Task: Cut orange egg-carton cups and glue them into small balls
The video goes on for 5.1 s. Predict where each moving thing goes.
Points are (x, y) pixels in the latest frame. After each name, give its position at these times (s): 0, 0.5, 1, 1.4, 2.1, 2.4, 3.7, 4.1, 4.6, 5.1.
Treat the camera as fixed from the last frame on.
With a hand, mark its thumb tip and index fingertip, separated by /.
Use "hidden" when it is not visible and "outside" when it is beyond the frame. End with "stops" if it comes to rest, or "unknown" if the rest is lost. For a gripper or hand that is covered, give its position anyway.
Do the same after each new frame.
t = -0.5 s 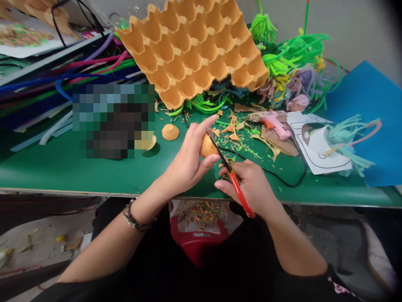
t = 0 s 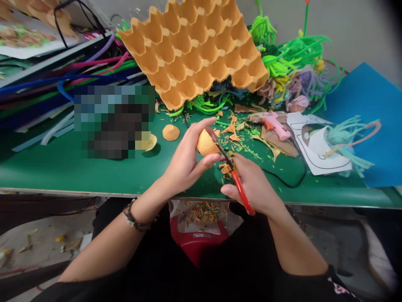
red and yellow scissors: (234, 171) (233, 174) (232, 173) (233, 173) (235, 168) (233, 173) (245, 162) (241, 163) (237, 161) (237, 161)
orange egg-carton cup: (207, 143) (208, 144) (208, 143) (208, 142) (208, 141) (210, 142) (205, 138) (205, 133) (215, 139) (216, 142)
left hand: (222, 159)/(221, 120) (220, 160)/(220, 120) (220, 161)/(219, 124) (220, 159)/(217, 120) (223, 158)/(214, 112) (223, 157)/(221, 121) (207, 145)/(217, 126) (190, 124)/(213, 121) (206, 134)/(219, 133) (206, 138)/(222, 135)
right hand: (218, 189)/(220, 170) (211, 184)/(222, 177) (216, 177)/(223, 182) (216, 174)/(233, 188) (223, 175)/(227, 187) (216, 182)/(224, 175) (228, 163)/(228, 168) (225, 165)/(223, 164) (217, 164)/(229, 161) (217, 168)/(233, 162)

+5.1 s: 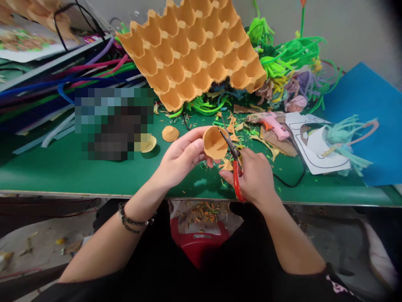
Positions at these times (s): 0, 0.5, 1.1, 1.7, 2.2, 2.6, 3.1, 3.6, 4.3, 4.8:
red and yellow scissors: (236, 161) (237, 160) (236, 161) (241, 158) (235, 161) (235, 160) (245, 155) (228, 169) stops
orange egg-carton cup: (215, 143) (212, 139) (215, 145) (211, 141) (213, 147) (214, 146) (206, 133) (200, 140) stops
left hand: (204, 138)/(221, 136) (201, 132)/(218, 133) (211, 136)/(218, 147) (205, 126)/(209, 147) (204, 133)/(215, 143) (205, 134)/(215, 145) (198, 126)/(211, 119) (199, 134)/(203, 135) (199, 129)/(203, 142) (202, 134)/(206, 138)
right hand: (216, 168)/(232, 162) (222, 159)/(237, 169) (219, 165)/(235, 169) (223, 161)/(233, 159) (217, 165)/(232, 157) (218, 161)/(236, 170) (228, 156)/(231, 151) (210, 180)/(224, 168) (210, 177)/(218, 181) (205, 185)/(215, 166)

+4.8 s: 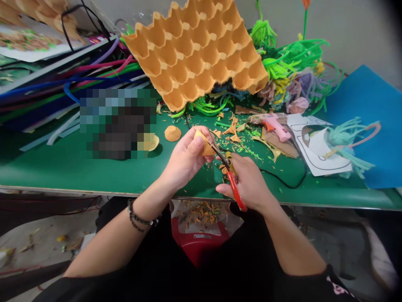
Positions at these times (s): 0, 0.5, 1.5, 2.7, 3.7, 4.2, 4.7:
red and yellow scissors: (230, 170) (249, 148) (264, 144) stops
orange egg-carton cup: (203, 143) (204, 137) (232, 150) (236, 150) stops
orange egg-carton cup: (173, 133) (173, 133) (173, 133) (220, 146) (222, 150) (224, 152) (222, 150)
left hand: (205, 134)/(208, 138) (194, 125)/(210, 123) (234, 166)/(228, 141) (223, 158)/(222, 140) (227, 165)/(228, 141) (226, 171)/(232, 146) (225, 157)/(227, 141)
right hand: (207, 185)/(216, 166) (236, 148)/(242, 153) (245, 157)/(233, 138) (230, 163)/(233, 143) (232, 163)/(231, 146) (232, 164)/(233, 142) (231, 167)/(235, 147)

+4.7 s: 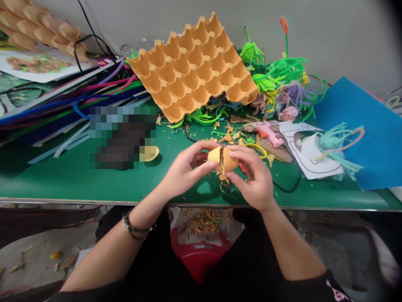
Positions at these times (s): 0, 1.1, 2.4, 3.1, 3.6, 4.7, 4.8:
orange egg-carton cup: (229, 159) (226, 161) (232, 165) (229, 161) (231, 161) (223, 158) (211, 166)
orange egg-carton cup: (215, 158) (217, 159) (220, 164) (219, 162) (219, 159) (189, 137) (188, 136)
left hand: (219, 163)/(221, 149) (224, 166)/(231, 147) (219, 154)/(236, 162) (230, 172)/(231, 154) (223, 167)/(228, 155) (200, 138)/(194, 136) (197, 136)/(192, 135)
right hand: (226, 173)/(228, 154) (220, 173)/(222, 158) (217, 176)/(225, 153) (224, 172)/(229, 158) (220, 171)/(225, 151) (219, 165)/(222, 151) (207, 173)/(210, 159)

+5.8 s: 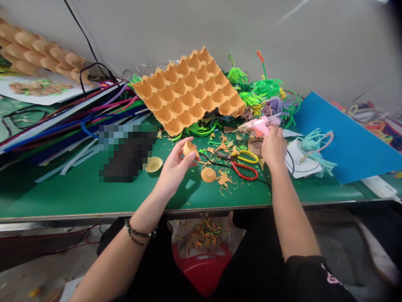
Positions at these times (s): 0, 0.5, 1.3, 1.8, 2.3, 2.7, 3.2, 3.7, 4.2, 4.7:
orange egg-carton cup: (190, 150) (191, 159) (190, 163) stops
pink hot glue gun: (259, 125) (263, 122) (245, 138) (244, 139) (244, 138) (244, 138) (243, 138) (243, 138) (242, 138) (245, 136)
small brown cardboard scrap: hidden (234, 140) (216, 160) (217, 161) (218, 160) (218, 160) (218, 160) (218, 160) (217, 161) (220, 159)
left hand: (196, 152)/(193, 139) (198, 163)/(194, 148) (209, 163)/(205, 160) (210, 161)/(206, 162) (207, 159)/(207, 162) (212, 162)/(206, 161) (208, 160)/(207, 162) (210, 162)/(208, 161) (209, 160)/(207, 162) (201, 159)/(203, 158)
right hand: (266, 136)/(267, 128) (272, 141)/(274, 126) (253, 155)/(255, 136) (254, 154)/(255, 138) (253, 154)/(255, 138) (254, 154)/(254, 138) (253, 153)/(254, 138) (254, 154)/(253, 138) (253, 154)/(252, 138) (255, 152)/(255, 137)

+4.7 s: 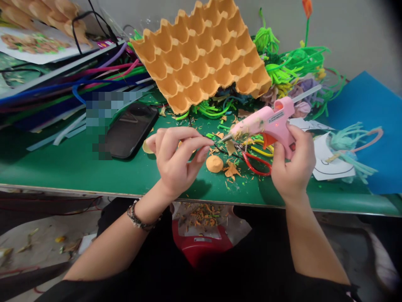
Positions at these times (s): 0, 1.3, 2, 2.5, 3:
pink hot glue gun: (269, 121) (275, 126) (267, 126) (287, 117) (279, 127)
small brown cardboard scrap: (231, 147) (226, 136) (228, 130) (211, 129) (214, 137)
left hand: (208, 145)/(211, 144) (226, 153)/(220, 139) (220, 141)/(219, 141) (212, 136)/(209, 129) (217, 146)/(216, 135)
right hand: (278, 144)/(283, 124) (266, 150)/(278, 133) (259, 149)/(267, 134) (278, 142)/(288, 129) (266, 147)/(279, 139)

